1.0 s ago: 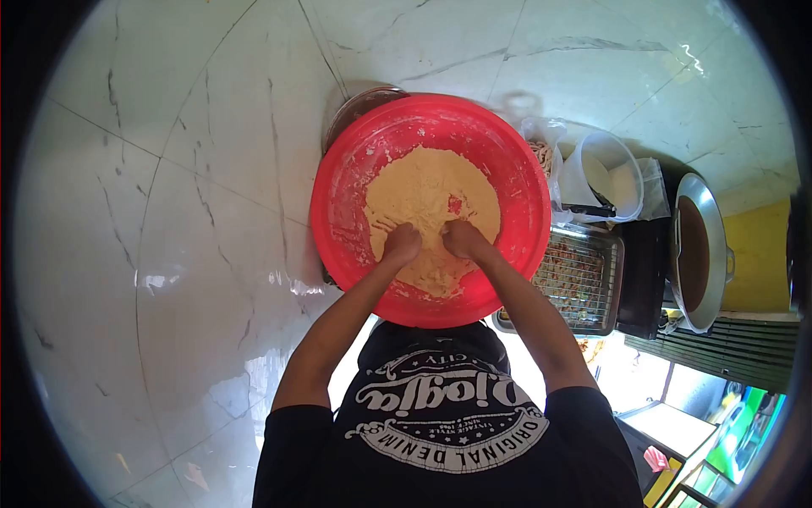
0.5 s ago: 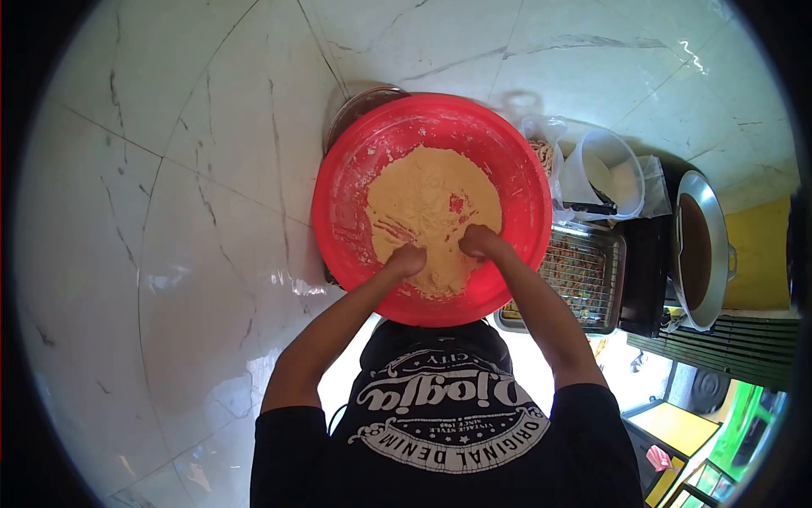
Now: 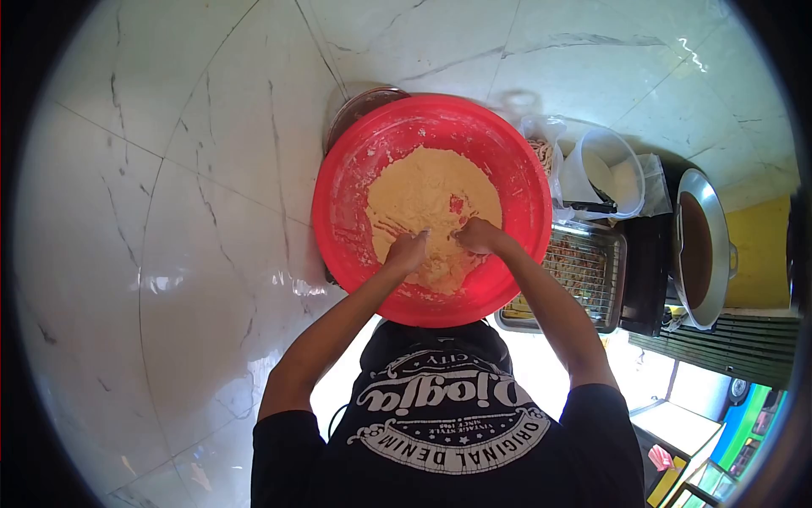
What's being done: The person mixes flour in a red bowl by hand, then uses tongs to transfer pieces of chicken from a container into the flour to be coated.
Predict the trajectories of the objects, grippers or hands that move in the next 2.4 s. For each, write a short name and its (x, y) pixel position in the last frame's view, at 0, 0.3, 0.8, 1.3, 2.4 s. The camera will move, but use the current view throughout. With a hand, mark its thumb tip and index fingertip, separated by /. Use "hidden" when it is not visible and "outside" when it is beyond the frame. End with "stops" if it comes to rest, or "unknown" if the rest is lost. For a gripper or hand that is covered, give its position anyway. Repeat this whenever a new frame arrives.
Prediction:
left hand: (425, 225)/(423, 251) (431, 229)/(438, 252) (434, 244)/(429, 250) (420, 251)/(405, 254) (428, 247)/(427, 245)
right hand: (452, 235)/(467, 247) (435, 244)/(442, 260) (444, 241)/(449, 244) (455, 249)/(463, 253) (451, 251)/(451, 246)

